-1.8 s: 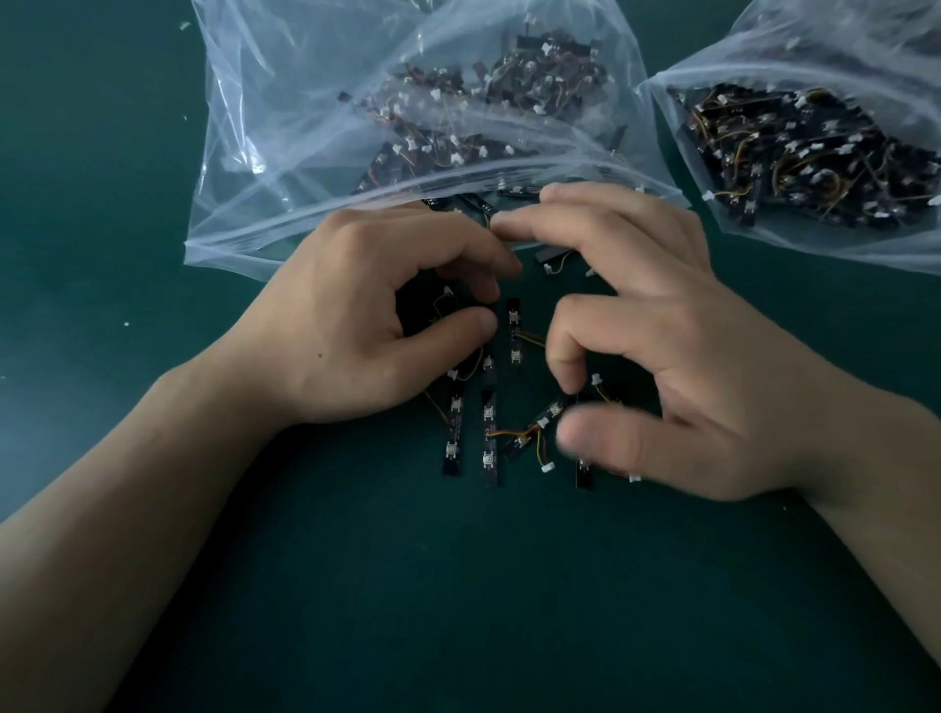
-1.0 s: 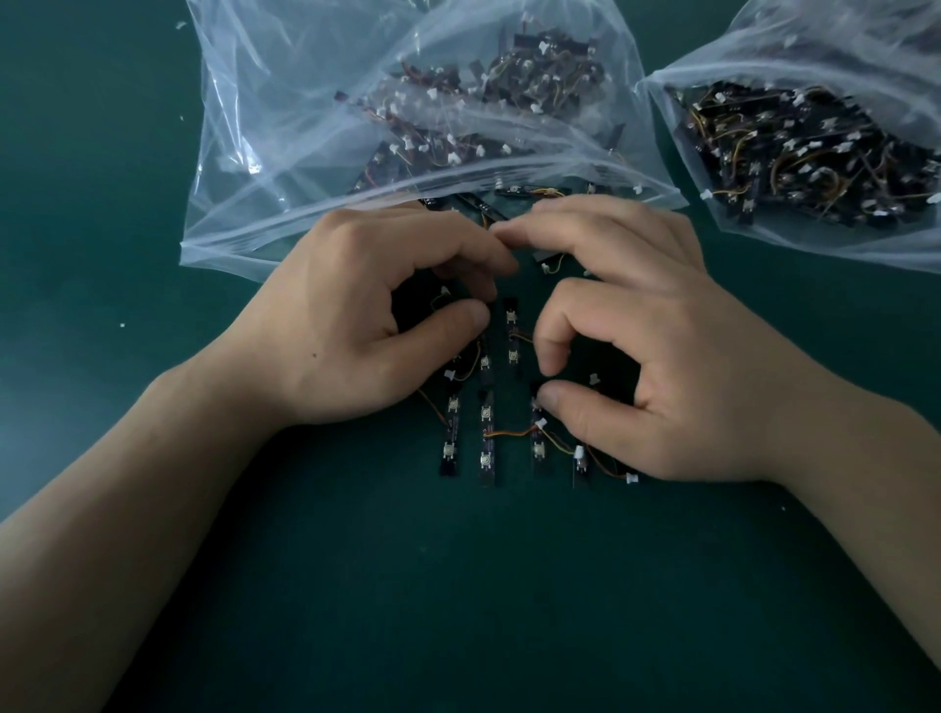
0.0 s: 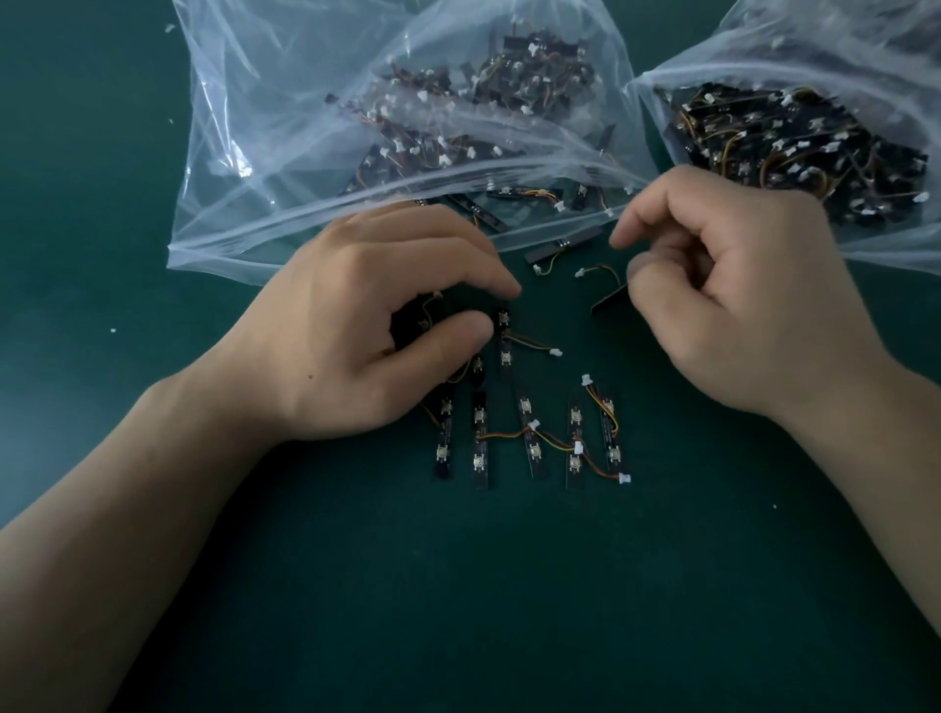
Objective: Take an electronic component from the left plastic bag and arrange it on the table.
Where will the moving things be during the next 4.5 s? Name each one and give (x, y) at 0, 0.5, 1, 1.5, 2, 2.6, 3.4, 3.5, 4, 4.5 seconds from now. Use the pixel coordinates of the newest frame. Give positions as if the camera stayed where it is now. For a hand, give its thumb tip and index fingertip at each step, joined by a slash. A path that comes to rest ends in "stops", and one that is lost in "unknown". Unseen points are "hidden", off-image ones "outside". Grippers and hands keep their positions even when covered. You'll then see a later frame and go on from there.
small black circuit strip with wire: (563, 244) (563, 244) (563, 244) (563, 244) (563, 244) (580, 271) (599, 306) (599, 306) (585, 314) (567, 330)
small black circuit strip with wire: (609, 300) (607, 319) (617, 307) (614, 290) (656, 285) hidden hidden hidden hidden hidden
left hand: (475, 310)/(498, 289) (491, 316)/(502, 313) (489, 313)/(503, 313) (490, 314)/(505, 313) (490, 306)/(505, 316) (490, 310)/(505, 316) (490, 311)/(505, 316) (490, 312)/(506, 316) (486, 313)/(505, 315) (499, 326)/(511, 319)
right hand: (641, 264)/(617, 253) (610, 289)/(587, 283) (624, 306)/(594, 303) (610, 278)/(610, 254) (677, 262)/(633, 243) (609, 267)/(599, 260) (626, 262)/(660, 294) (649, 270)/(650, 282) (601, 328)/(590, 301) (575, 328)/(571, 323)

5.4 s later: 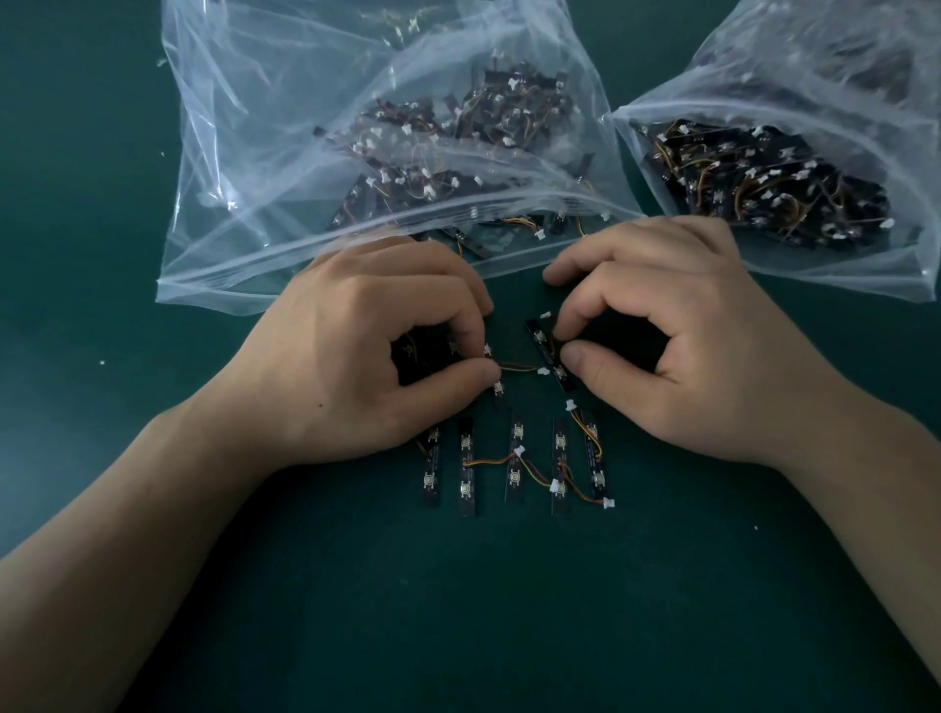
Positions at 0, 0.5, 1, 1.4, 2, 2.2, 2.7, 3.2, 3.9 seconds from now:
small black circuit strip with wire: hidden hidden hidden (649, 347) (615, 342) (605, 340) (614, 334) (598, 342) (582, 355)
left hand: (496, 359)/(466, 362) (507, 352)/(477, 346) (488, 305)/(476, 336) (489, 305)/(476, 337) (487, 308)/(481, 331) (489, 308)/(486, 323) (489, 310)/(486, 325) (485, 308)/(483, 326) (417, 243)/(435, 300)
right hand: (565, 352)/(566, 344) (553, 352)/(565, 351) (630, 244)/(646, 299) (627, 270)/(614, 314) (597, 321)/(585, 301) (599, 312)/(590, 299) (626, 288)/(599, 286) (598, 317)/(606, 312) (586, 330)/(578, 323)

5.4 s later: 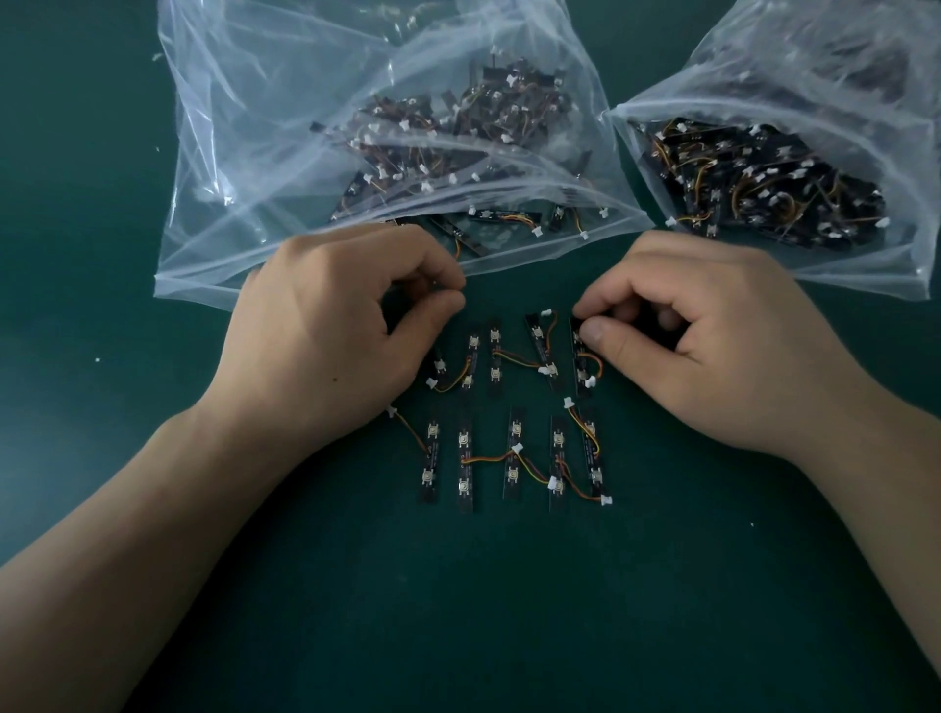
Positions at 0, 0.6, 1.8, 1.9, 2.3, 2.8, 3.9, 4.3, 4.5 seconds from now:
left hand: (451, 293)/(451, 282) (445, 295)/(471, 283) (379, 282)/(331, 316) (379, 282)/(331, 316) (387, 281)/(338, 319) (405, 261)/(348, 312) (407, 280)/(363, 335) (407, 280)/(413, 350) (415, 281)/(435, 352)
right hand: (587, 325)/(578, 322) (588, 323)/(578, 319) (622, 308)/(699, 329) (608, 311)/(701, 334) (596, 301)/(702, 332) (620, 261)/(693, 336) (627, 270)/(643, 349) (616, 279)/(624, 361) (610, 286)/(620, 359)

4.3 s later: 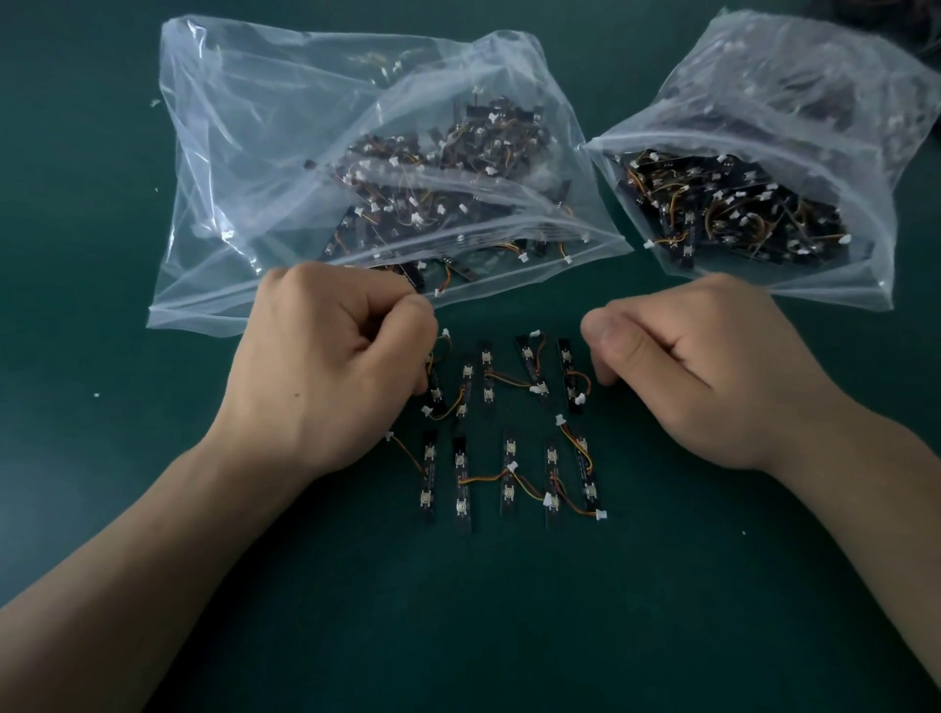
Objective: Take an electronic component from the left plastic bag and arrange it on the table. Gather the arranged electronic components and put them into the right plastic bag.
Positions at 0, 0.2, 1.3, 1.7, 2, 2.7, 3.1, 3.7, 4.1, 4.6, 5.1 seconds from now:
small black circuit strip with wire: (509, 473) (509, 473) (509, 473) (509, 473) (509, 473) (509, 473) (509, 473) (498, 456) (496, 460) stops
bunch of black circuit strips with wires: hidden hidden (516, 389) (537, 395) (557, 390) (640, 411) (611, 436) (593, 442) (591, 428) (604, 414) (592, 409)
left hand: (401, 308)/(408, 376) (408, 309)/(429, 377) (454, 311)/(464, 387) (464, 323)/(483, 385) (479, 343)/(486, 390) (391, 435)/(483, 418) (409, 460)/(483, 443) (544, 516)/(516, 429) (520, 519)/(515, 412) (540, 531)/(537, 427) (543, 504)/(530, 447)
right hand: (599, 301)/(612, 379) (594, 308)/(608, 376) (534, 371)/(493, 358) (544, 345)/(531, 357) (547, 347)/(547, 355) (635, 418)/(619, 433) (585, 444)/(571, 442) (542, 500)/(559, 442) (540, 467)/(557, 425) (573, 423)/(560, 404) (616, 401)/(582, 377)

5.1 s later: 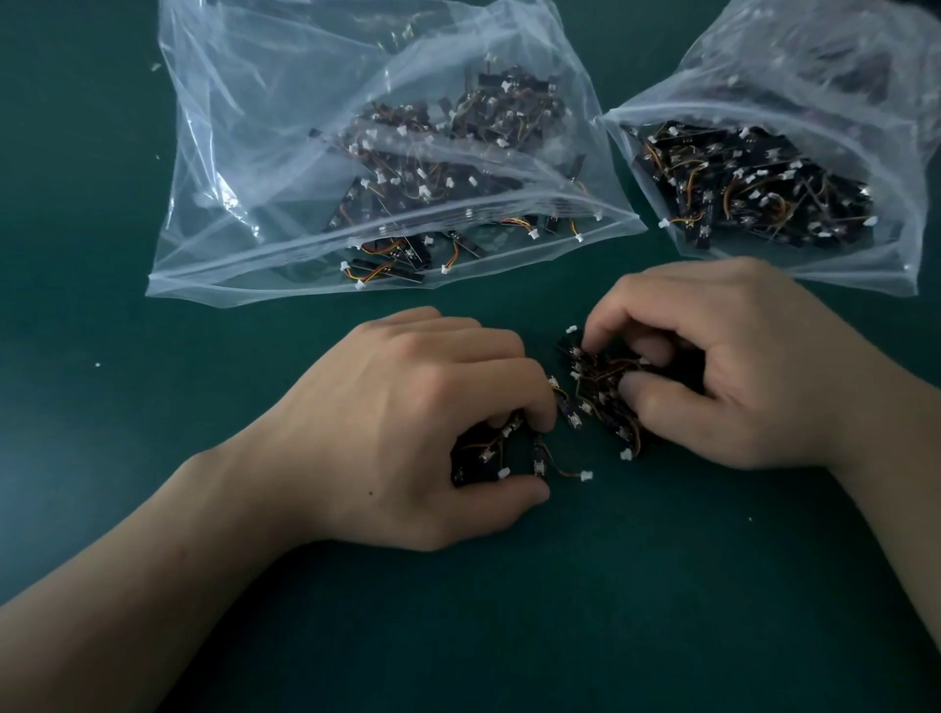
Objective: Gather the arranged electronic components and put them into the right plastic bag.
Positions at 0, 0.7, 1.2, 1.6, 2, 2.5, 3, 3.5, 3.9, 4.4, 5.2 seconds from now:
bunch of black circuit strips with wires: (600, 390) (555, 406) (549, 407) (552, 408) (551, 401) (550, 393) (546, 383) (551, 375) (560, 361) (534, 351) (720, 185)
left hand: (547, 484)/(535, 426) (414, 427)/(472, 396) (456, 427)/(495, 415) (460, 431)/(509, 411) (454, 466)/(511, 419) (500, 422)/(511, 397) (480, 407)/(507, 375) (489, 422)/(499, 356) (498, 371)/(498, 344) (494, 351)/(521, 337) (510, 389)/(535, 291)
right hand: (625, 382)/(591, 357) (578, 398)/(541, 352) (575, 440)/(533, 364) (552, 468)/(524, 354) (526, 462)/(516, 340) (505, 485)/(511, 321) (527, 412)/(526, 351) (488, 428)/(578, 337) (523, 378)/(561, 335) (566, 358)/(574, 359) (718, 205)/(741, 203)

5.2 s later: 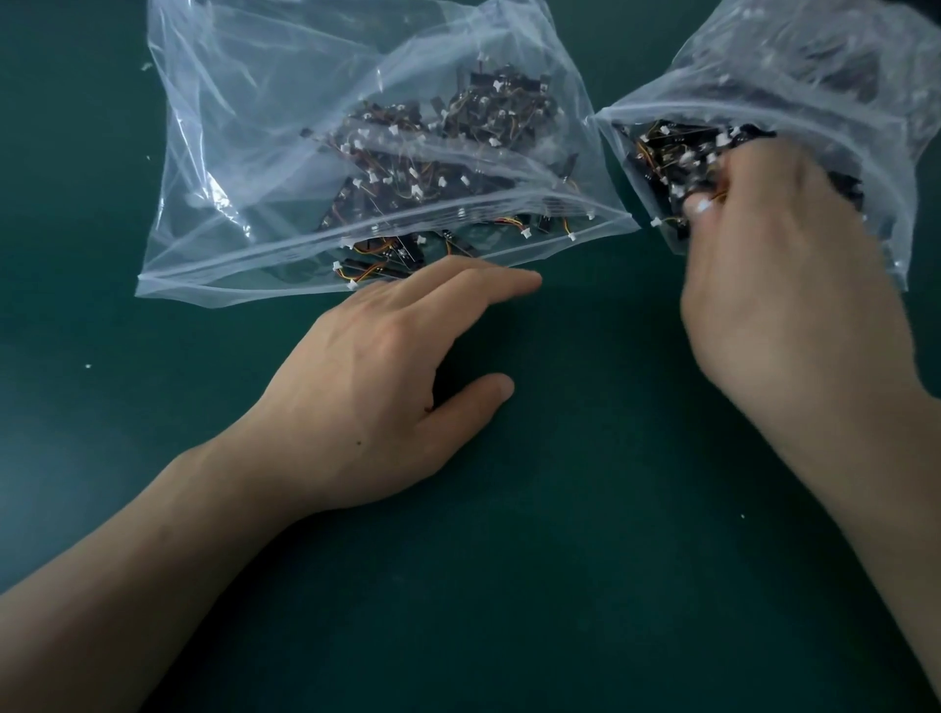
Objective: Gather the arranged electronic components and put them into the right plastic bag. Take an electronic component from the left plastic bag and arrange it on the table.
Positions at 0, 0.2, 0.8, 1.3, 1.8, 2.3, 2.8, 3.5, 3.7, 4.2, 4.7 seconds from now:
bunch of black circuit strips with wires: (712, 184) (734, 181) hidden hidden hidden hidden hidden hidden hidden hidden hidden
left hand: (502, 388)/(527, 290) (502, 391)/(527, 298) (506, 392)/(531, 298) (507, 393)/(536, 314) (506, 390)/(536, 322) (506, 388)/(536, 324) (505, 387)/(532, 328) stops
right hand: (710, 203)/(733, 201) (736, 207)/(774, 181) (709, 233)/(709, 217) (676, 229)/(658, 218) (657, 233)/(693, 199) (639, 247)/(689, 184) (653, 248)/(656, 231) (665, 219)/(684, 219) (660, 216)/(674, 207) (693, 213)/(712, 217) (687, 226)/(688, 244)

